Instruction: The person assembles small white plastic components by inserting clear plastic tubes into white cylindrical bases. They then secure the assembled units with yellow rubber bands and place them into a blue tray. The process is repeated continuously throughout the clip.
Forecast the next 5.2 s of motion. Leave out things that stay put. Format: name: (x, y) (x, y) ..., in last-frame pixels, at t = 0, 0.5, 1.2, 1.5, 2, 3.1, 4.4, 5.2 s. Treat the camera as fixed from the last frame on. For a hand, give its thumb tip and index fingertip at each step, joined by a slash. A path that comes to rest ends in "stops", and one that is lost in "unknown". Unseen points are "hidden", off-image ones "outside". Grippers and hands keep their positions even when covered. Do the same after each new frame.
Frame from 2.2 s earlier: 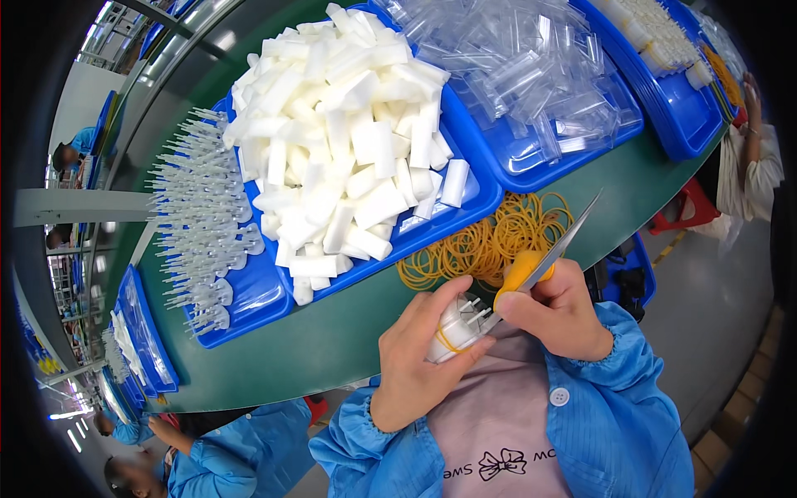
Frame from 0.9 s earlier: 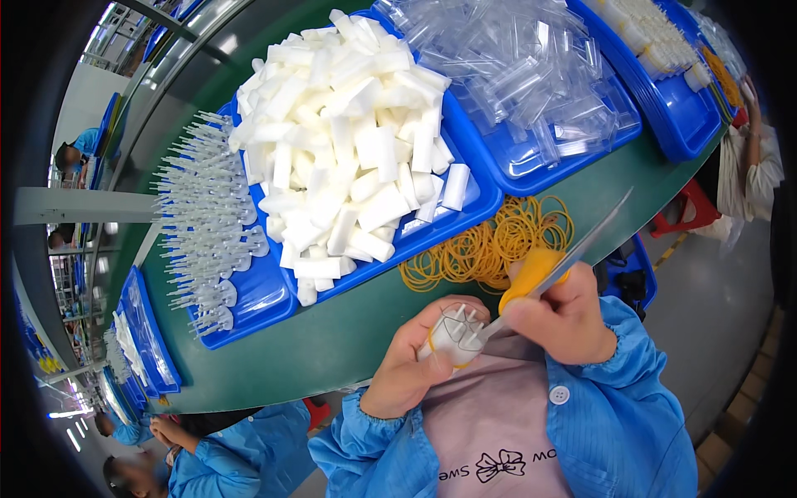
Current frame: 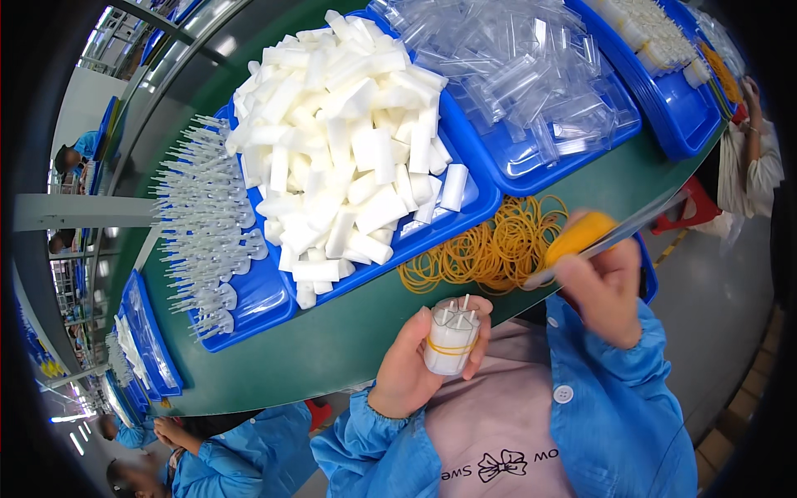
white assembly with yellow rubber band: (451, 339) (465, 320) (487, 318) (498, 326) (495, 324) (498, 320) (663, 128) (655, 58)
metal tweezers: (605, 240) (618, 159) (615, 152) stops
left hand: (413, 299)/(483, 300) (433, 304)/(483, 279) (455, 323)/(489, 282) (463, 329)/(504, 292) (462, 338)/(500, 282) (459, 316)/(500, 281) (407, 362)/(431, 297) (283, 331)/(253, 318)
right hand: (556, 263)/(555, 255) (654, 185)/(647, 157) (492, 366)/(480, 277) (496, 376)/(486, 289) (489, 371)/(481, 285) (487, 369)/(485, 285) (673, 147)/(682, 100) (679, 128)/(697, 105)

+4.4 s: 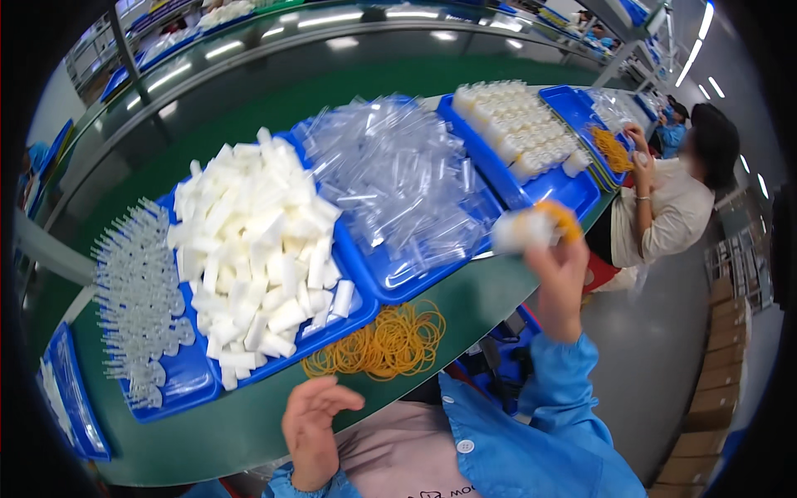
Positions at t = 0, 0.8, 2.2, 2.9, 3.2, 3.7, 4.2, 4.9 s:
white assembly with yellow rubber band: (523, 232) (528, 167) stops
white pronged plastic base: hidden hidden hidden hidden (339, 450) (364, 448) (362, 443) (349, 430)
white foam sleeve: hidden hidden hidden hidden (393, 364) (390, 363) (372, 432) (357, 408)
left hand: (315, 427)/(330, 381) (211, 406)/(184, 392) (165, 411)/(158, 415) (272, 432)/(260, 432) (340, 453)/(326, 442) (370, 459)/(358, 442) (368, 449)/(350, 431) (347, 439)/(335, 426)
right hand: (526, 248)/(540, 205) (545, 224)/(565, 200) (340, 345)/(344, 331) (392, 478)/(361, 461) (407, 348)/(388, 334) (400, 345)/(387, 330) (383, 419)/(374, 407) (337, 317)/(323, 298)

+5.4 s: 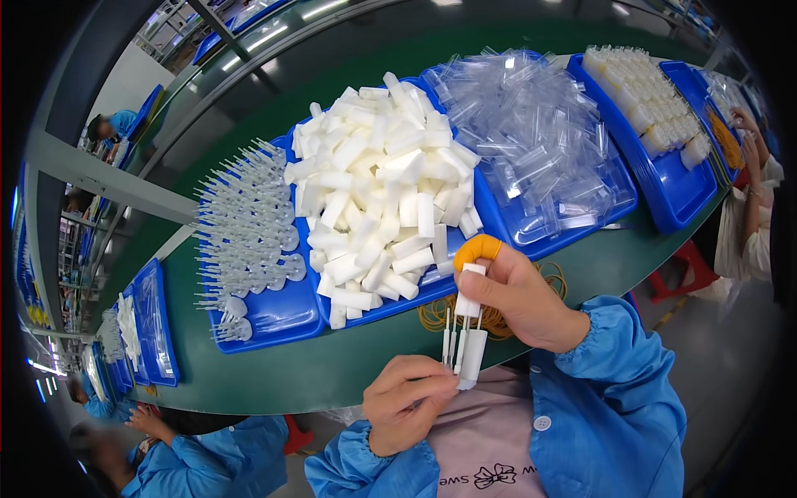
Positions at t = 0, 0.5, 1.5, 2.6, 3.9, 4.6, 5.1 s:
white pronged plastic base: (458, 377) (462, 384) (449, 370) (432, 369) (451, 359) (442, 361) (450, 367)
white foam sleeve: (472, 354) (485, 364) (473, 348) (451, 348) (470, 336) (458, 338) (468, 346)
white foam sleeve: (470, 290) (481, 335) (459, 341) (454, 246) stops
white foam sleeve: (448, 266) (448, 266) (448, 266) (481, 269) (454, 331) (433, 330) (440, 337)
left hand: (451, 386)/(453, 380) (448, 396)/(455, 387) (447, 375)/(437, 366) (431, 377)/(422, 364) (448, 368)/(436, 346) (435, 366)/(431, 359) (439, 379)/(449, 368)
right hand: (463, 275)/(455, 267) (473, 314)/(470, 306) (484, 321)/(466, 315) (496, 257)/(485, 249) (469, 281)/(471, 263) (478, 274)/(470, 260) (473, 260)/(467, 266)

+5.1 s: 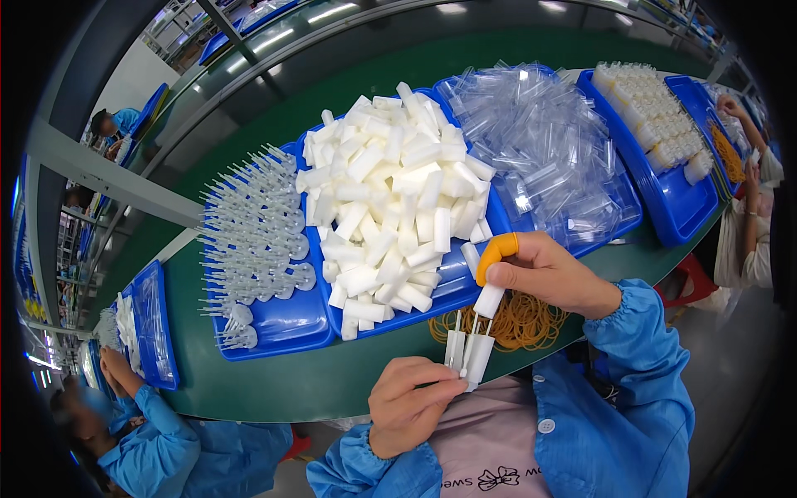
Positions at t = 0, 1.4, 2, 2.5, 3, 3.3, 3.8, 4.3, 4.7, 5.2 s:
white pronged plastic base: (461, 378) (463, 376) (473, 384) (479, 383) (446, 372) (446, 371) (447, 374) (459, 373) (463, 380) (463, 382)
white foam sleeve: (479, 359) (481, 354) (496, 366) (499, 372) (475, 353) (473, 353) (475, 355) (493, 369) (498, 378) (496, 378)
white foam sleeve: (455, 350) (452, 345) (464, 353) (477, 349) (449, 340) (448, 340) (448, 342) (471, 353) (478, 358) (482, 357)
white foam sleeve: (489, 299) (469, 347) (482, 357) (490, 357) (466, 330) (468, 329) (469, 331) (490, 344) (497, 351) hidden
white foam sleeve: hidden (485, 274) (486, 321) (488, 367) (456, 349) (452, 350) (452, 352) (478, 364) (483, 369) (484, 371)
clear plastic tube: hidden hidden hidden hidden (584, 237) (586, 234) (562, 245) (521, 324) (529, 346) (532, 347)
left hand: (449, 390)/(461, 380) (449, 380)/(450, 368) (459, 391)/(467, 387) (482, 396)/(454, 359) (463, 381)/(430, 334) (459, 379)/(430, 327) (459, 381)/(433, 330) (472, 388)/(455, 342) (474, 394)/(463, 350) (475, 395)/(471, 360)
right hand: (488, 275)/(481, 281) (491, 282)/(473, 255) (499, 310)/(476, 290) (500, 363)/(493, 344) (593, 246)/(595, 223) (601, 252)/(604, 227) (577, 259)/(578, 232) (550, 332)/(546, 302) (561, 352)/(556, 340) (547, 353)/(535, 325)

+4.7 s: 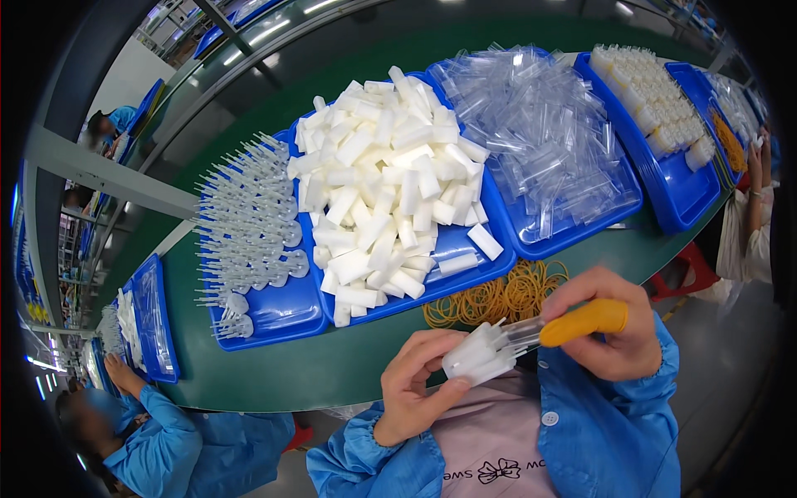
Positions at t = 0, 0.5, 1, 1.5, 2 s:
white pronged plastic base: (457, 367) (457, 370) (448, 363) (444, 344) (457, 355)
white foam sleeve: (493, 366) (491, 366) (479, 360) (471, 335) (486, 350)
white foam sleeve: (472, 345) (476, 344) (467, 343) (462, 317) (479, 331)
white foam sleeve: (478, 356) (479, 358) (471, 354) (467, 327) (483, 340)
clear plastic tube: (524, 332) (527, 334) (506, 345) (514, 316) (511, 329)
left hand: (468, 382)/(457, 337) (470, 383)/(465, 347) (463, 378)/(458, 348) (457, 364)/(437, 326) (468, 375)/(452, 336)
right hand: (558, 339)/(552, 327) (543, 340)/(530, 310) (531, 352)/(526, 321) (534, 320)/(532, 296) (520, 351)/(524, 324)

